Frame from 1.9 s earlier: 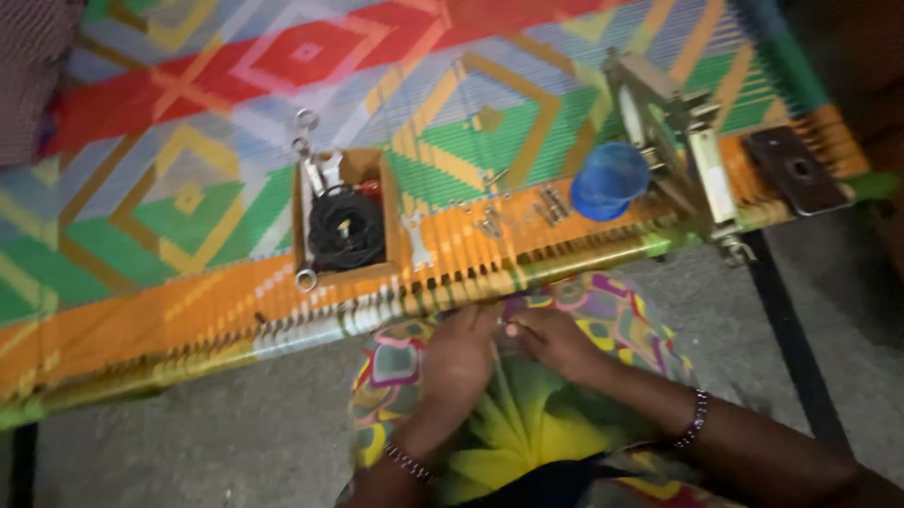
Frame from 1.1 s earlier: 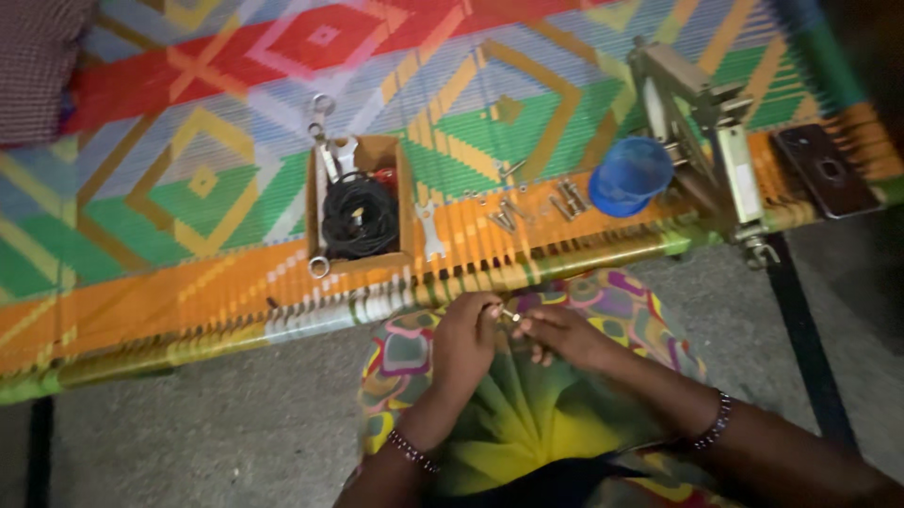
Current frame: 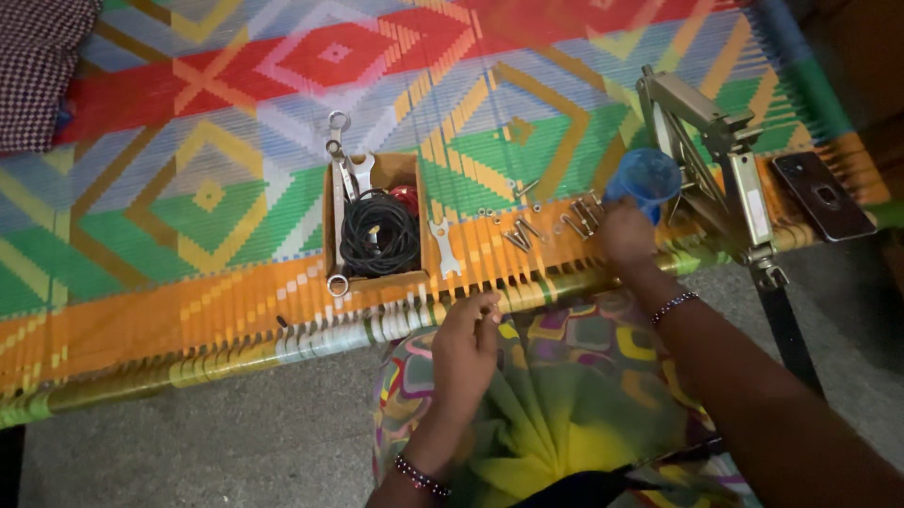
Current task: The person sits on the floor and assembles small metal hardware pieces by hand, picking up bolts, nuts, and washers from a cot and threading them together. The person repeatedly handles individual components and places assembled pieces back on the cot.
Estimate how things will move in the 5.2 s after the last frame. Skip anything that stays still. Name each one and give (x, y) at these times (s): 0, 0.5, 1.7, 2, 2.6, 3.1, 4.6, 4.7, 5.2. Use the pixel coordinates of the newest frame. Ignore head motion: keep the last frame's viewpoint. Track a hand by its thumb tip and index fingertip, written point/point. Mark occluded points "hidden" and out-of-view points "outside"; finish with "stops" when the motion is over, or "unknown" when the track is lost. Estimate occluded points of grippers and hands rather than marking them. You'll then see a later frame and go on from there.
left hand: (491, 314)/(492, 296) (491, 313)/(492, 297) (521, 341)/(520, 330) (533, 373)/(527, 358) (575, 383)/(550, 371) (525, 338)/(487, 325) (517, 322)/(494, 306) (518, 320)/(494, 305) (510, 305)/(495, 299)
right hand: (608, 218)/(607, 215) (596, 233)/(594, 215) (547, 273)/(544, 270) (528, 299)/(520, 272) (530, 309)/(523, 270) (539, 267)/(547, 230) (513, 301)/(510, 289) (515, 307)/(509, 290) (558, 266)/(557, 260)

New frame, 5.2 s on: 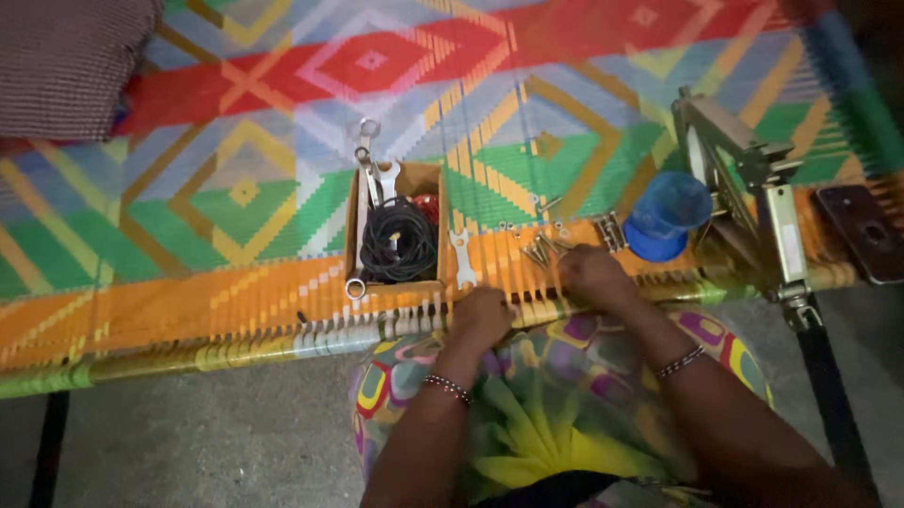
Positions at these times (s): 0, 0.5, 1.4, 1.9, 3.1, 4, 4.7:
left hand: (515, 313)/(502, 307) (513, 280)/(507, 250) (496, 268)/(492, 250) (508, 269)/(508, 256) (515, 262)/(510, 258) (506, 258)/(500, 253) (509, 252)/(501, 253)
right hand: (565, 279)/(565, 274) (581, 253)/(572, 245) (538, 265)/(530, 249) (535, 270)/(528, 262) (569, 240)/(566, 230) (571, 245)/(577, 231) (584, 236)/(580, 225)

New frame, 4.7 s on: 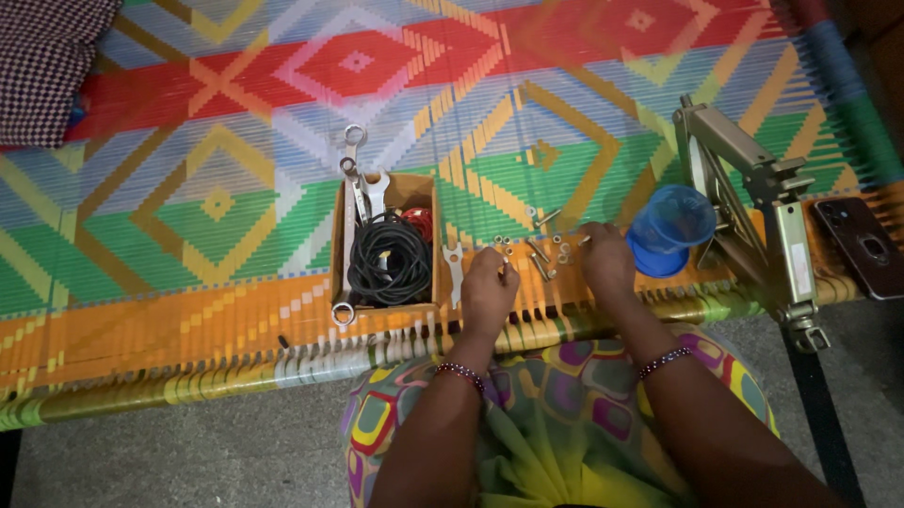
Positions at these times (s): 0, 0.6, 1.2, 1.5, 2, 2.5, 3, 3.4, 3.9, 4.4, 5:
long steel bolt: (538, 267) (538, 267) (538, 267) (538, 267) (538, 267) (538, 267) (524, 268) (512, 269) (498, 257) stops
left hand: (509, 264)/(500, 264) (503, 268)/(496, 255) (506, 270)/(501, 260) (505, 273)/(501, 266) (501, 277)/(498, 269) (492, 265)/(498, 255) (504, 260)/(506, 250) (513, 270)/(517, 260) (490, 248)/(494, 238) (494, 251)/(487, 248) (493, 257)/(489, 248)
right hand: (587, 242)/(583, 229) (583, 261)/(577, 258) (569, 289)/(565, 264) (567, 288)/(559, 260) (572, 264)/(559, 250) (558, 267)/(558, 267) (535, 287)/(532, 279) (531, 276)/(524, 266) (596, 233)/(594, 218) (569, 251)/(566, 243) (565, 261)/(553, 243)

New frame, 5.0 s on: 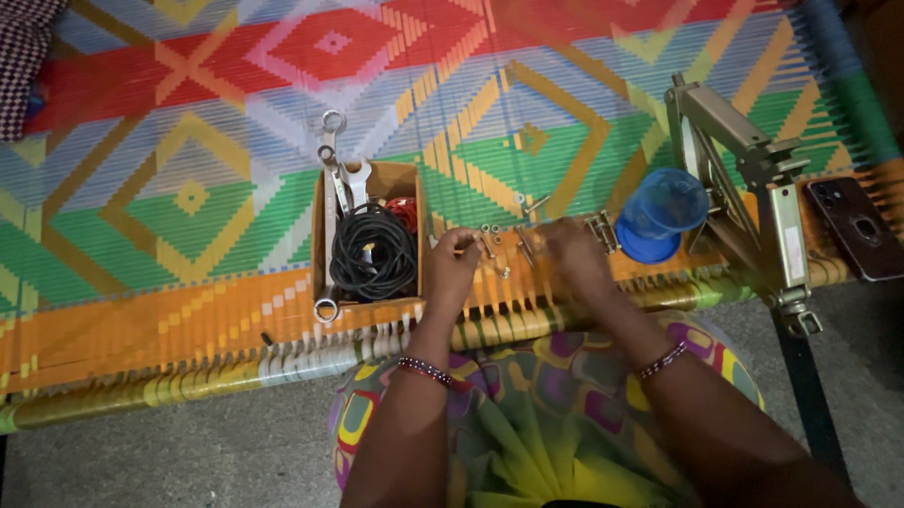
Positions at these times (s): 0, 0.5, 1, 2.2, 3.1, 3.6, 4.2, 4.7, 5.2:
small metal washer: hidden hidden hidden (545, 243) (516, 250) (509, 249) (538, 217) (546, 219) (554, 220)
left hand: (480, 246)/(475, 237) (484, 246)/(488, 235) (481, 245)/(477, 238) (481, 247)/(482, 241) (505, 253)/(508, 242) (503, 253)/(507, 241) (491, 247)/(497, 237) (486, 260)/(482, 255) (472, 279)/(479, 271)
right hand: (554, 248)/(541, 230) (553, 238)/(557, 233) (576, 215)/(570, 214) (546, 252)/(555, 245) (525, 245)/(523, 240) (519, 251)/(516, 243) (545, 221)/(540, 211) (552, 241)/(547, 234) (556, 221)/(552, 220)

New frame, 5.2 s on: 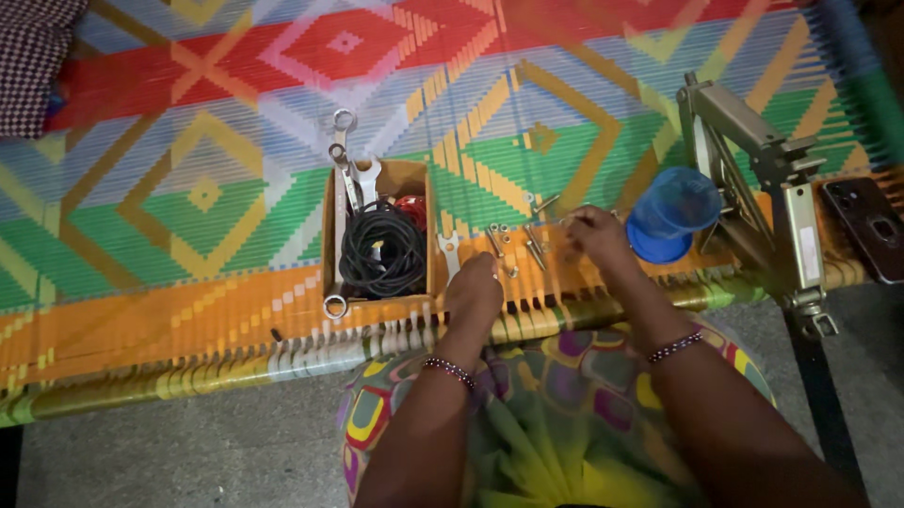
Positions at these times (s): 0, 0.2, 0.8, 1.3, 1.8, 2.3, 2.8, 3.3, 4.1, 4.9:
small metal washer: (568, 220) (534, 246) hidden hidden hidden hidden hidden hidden hidden hidden
small steel nut: hidden hidden hidden hidden (533, 241) (510, 260) (508, 270) (513, 274) (515, 285) (521, 286)
left hand: (485, 278)/(491, 270) (492, 282)/(493, 265) (489, 277)/(493, 262) (485, 279)/(493, 272) (501, 270)/(501, 263) (505, 275)/(504, 266) (502, 291)/(500, 282) (507, 283)/(513, 279) (512, 283)/(519, 285) (515, 288)/(523, 296)
right hand: (570, 221)/(565, 220) (539, 247)/(537, 242) (537, 245)/(539, 237) (565, 259)/(568, 250) (537, 249)/(534, 236) (519, 264)/(513, 255) (515, 271)/(507, 262) (520, 276)/(509, 270) (527, 281)/(514, 277) (530, 285)/(516, 279)

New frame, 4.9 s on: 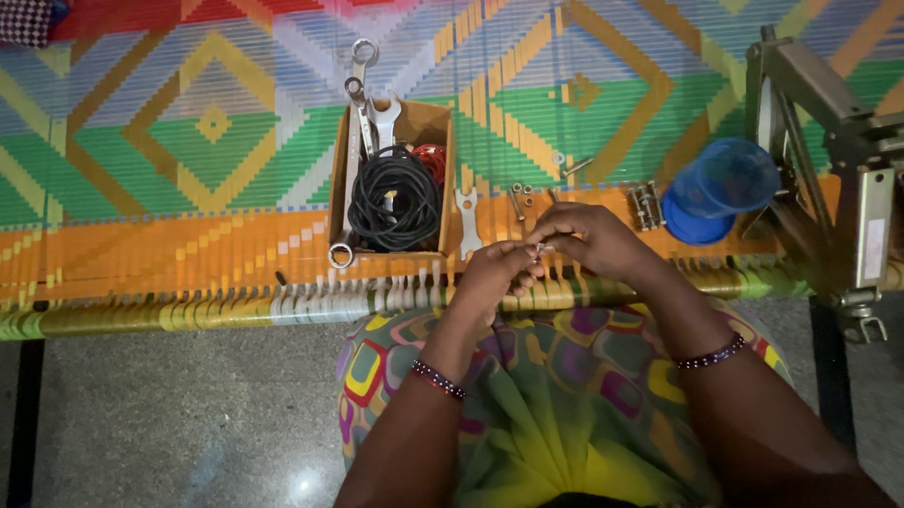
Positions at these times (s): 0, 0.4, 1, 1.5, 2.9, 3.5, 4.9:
left hand: (531, 249)/(538, 258) (530, 252)/(537, 258) (530, 250)/(536, 253) (531, 242)/(537, 243) (533, 247)/(540, 247) (528, 240)/(534, 233) (522, 238)/(531, 230)
right hand: (548, 247)/(534, 239) (546, 248)/(532, 237) (544, 247)/(529, 237) (540, 246)/(532, 232) (542, 250)/(533, 239) (545, 242)/(529, 221) (536, 241)/(529, 226)

